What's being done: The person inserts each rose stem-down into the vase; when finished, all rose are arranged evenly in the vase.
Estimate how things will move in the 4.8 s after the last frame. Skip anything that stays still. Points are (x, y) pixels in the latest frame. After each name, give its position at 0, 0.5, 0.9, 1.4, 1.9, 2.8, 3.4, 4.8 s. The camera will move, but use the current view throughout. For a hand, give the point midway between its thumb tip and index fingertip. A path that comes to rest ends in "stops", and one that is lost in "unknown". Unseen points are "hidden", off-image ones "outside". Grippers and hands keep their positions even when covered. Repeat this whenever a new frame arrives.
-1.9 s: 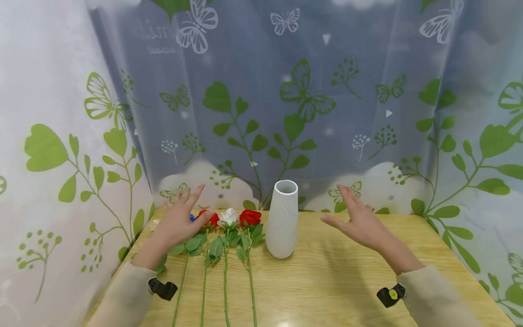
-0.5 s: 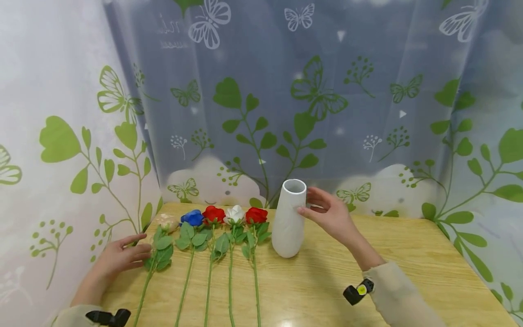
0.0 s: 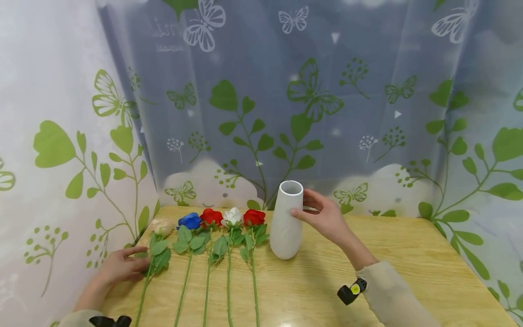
peach rose: (162, 228) (161, 229) (158, 230) (153, 214) (155, 197) (160, 158) (167, 138) (237, 122)
left hand: (155, 249) (159, 253) (158, 253) (157, 240) (165, 228) (187, 189) (215, 163) (271, 161)

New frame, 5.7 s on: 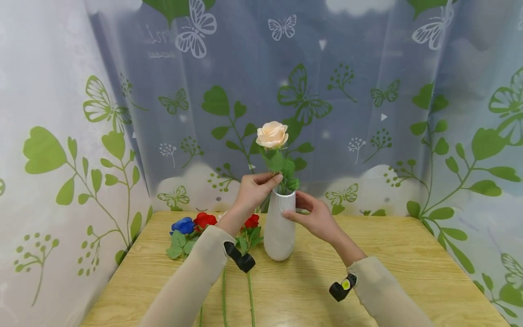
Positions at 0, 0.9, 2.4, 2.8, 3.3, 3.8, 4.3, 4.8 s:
peach rose: (272, 136) (275, 153) (294, 181) stops
left hand: (279, 175) (283, 185) (276, 181) (252, 186) (211, 198) (189, 226) (185, 250) (189, 253)

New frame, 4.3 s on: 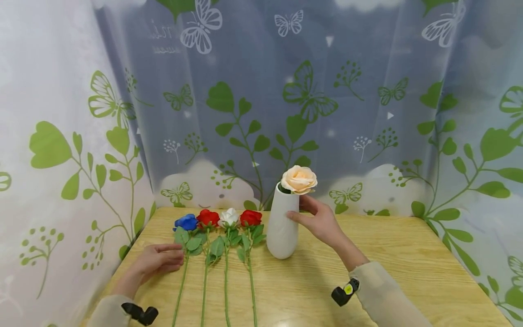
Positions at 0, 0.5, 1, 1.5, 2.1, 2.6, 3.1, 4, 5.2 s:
blue rose: (186, 223) (187, 223) (182, 222) (163, 202) (140, 173) (139, 152) (153, 143) (207, 130) (247, 138)
left hand: (188, 246) (192, 249) (190, 249) (184, 227) (179, 192) (196, 168) (213, 151) (255, 155) (273, 166)

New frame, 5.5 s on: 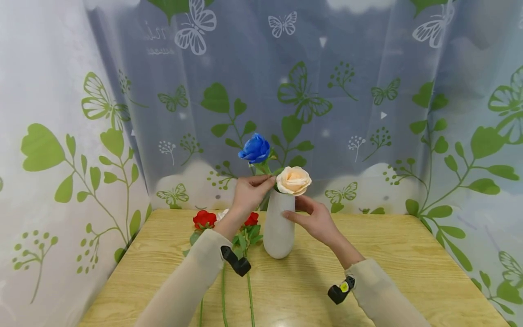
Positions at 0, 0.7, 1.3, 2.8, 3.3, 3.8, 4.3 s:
blue rose: (255, 149) (257, 149) (263, 150) (269, 163) (271, 168) stops
left hand: (274, 176) (273, 174) (276, 177) (277, 184) (246, 197) (216, 219) (206, 239)

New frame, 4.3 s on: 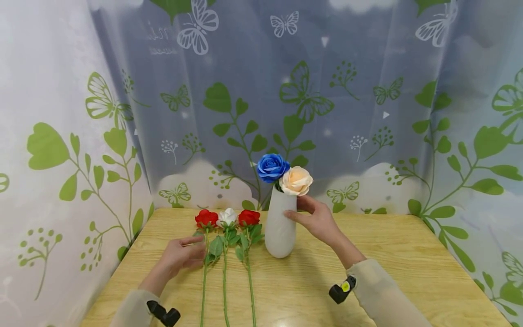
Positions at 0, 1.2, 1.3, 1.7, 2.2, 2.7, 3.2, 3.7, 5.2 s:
red rose: (206, 219) (200, 217) (198, 214) (180, 192) (152, 173) (145, 162) (139, 154) (144, 137) (221, 137)
left hand: (208, 238) (209, 242) (207, 238) (200, 216) (193, 188) (197, 172) (203, 162) (209, 157) (266, 165)

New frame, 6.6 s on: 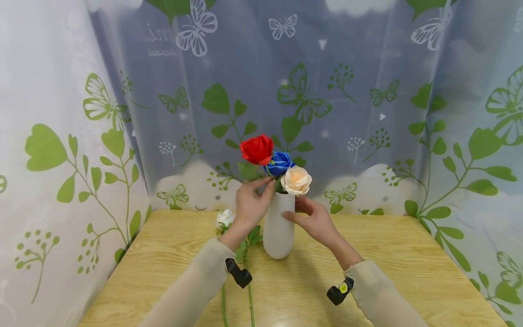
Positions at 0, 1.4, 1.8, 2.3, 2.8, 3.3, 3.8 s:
red rose: (257, 150) (260, 158) (265, 155) stops
left hand: (274, 178) (273, 173) (266, 180) (241, 190) (245, 187) (226, 231) (227, 246)

